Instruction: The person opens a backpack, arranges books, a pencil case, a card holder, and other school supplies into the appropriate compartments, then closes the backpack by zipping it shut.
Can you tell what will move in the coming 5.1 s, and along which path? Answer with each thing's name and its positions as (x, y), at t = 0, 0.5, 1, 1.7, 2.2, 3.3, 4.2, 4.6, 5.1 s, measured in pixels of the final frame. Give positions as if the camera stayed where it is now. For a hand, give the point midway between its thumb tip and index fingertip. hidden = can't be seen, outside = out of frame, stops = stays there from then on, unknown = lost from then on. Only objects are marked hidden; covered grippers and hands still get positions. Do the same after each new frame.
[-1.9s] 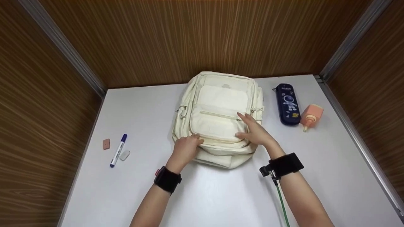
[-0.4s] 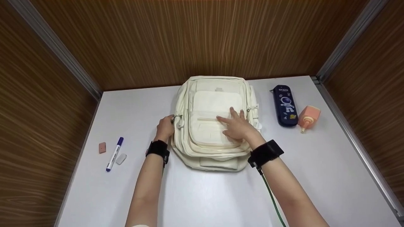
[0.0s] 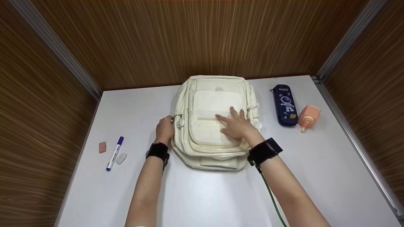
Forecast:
left hand: (177, 119) (178, 121) (178, 123) (175, 122) (179, 136) (179, 149) (186, 152) (183, 152) (193, 155)
right hand: (222, 121) (217, 123) (216, 124) (216, 124) (216, 124) (215, 118) (208, 130) (205, 131) unknown

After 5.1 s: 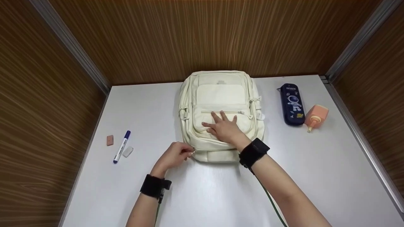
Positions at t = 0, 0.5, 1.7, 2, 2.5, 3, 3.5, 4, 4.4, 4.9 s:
left hand: (196, 152) (199, 153) (196, 148) (194, 142) (198, 137) (198, 136) (197, 137) (207, 140) (227, 142) (226, 144)

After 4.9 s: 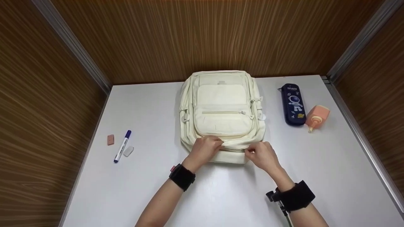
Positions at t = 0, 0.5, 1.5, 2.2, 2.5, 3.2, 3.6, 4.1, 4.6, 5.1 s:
left hand: (227, 144) (227, 147) (227, 149) (226, 151) (226, 150) (223, 152) (221, 151) (224, 137) (221, 131) (220, 130)
right hand: (250, 151) (261, 145) (272, 138) (272, 130) (271, 126) (272, 115) (270, 112) (265, 100) (258, 103) (259, 107)

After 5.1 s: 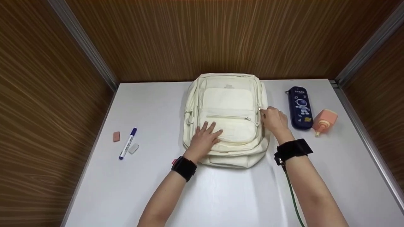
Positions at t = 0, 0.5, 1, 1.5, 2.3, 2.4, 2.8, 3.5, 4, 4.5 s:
left hand: (225, 134) (226, 133) (228, 130) (227, 130) (226, 129) (226, 129) (226, 129) (227, 129) (225, 131) (230, 142)
right hand: (265, 112) (266, 123) (264, 121) (265, 125) (273, 137) (273, 139) (263, 142) (238, 144) (231, 146) (230, 146)

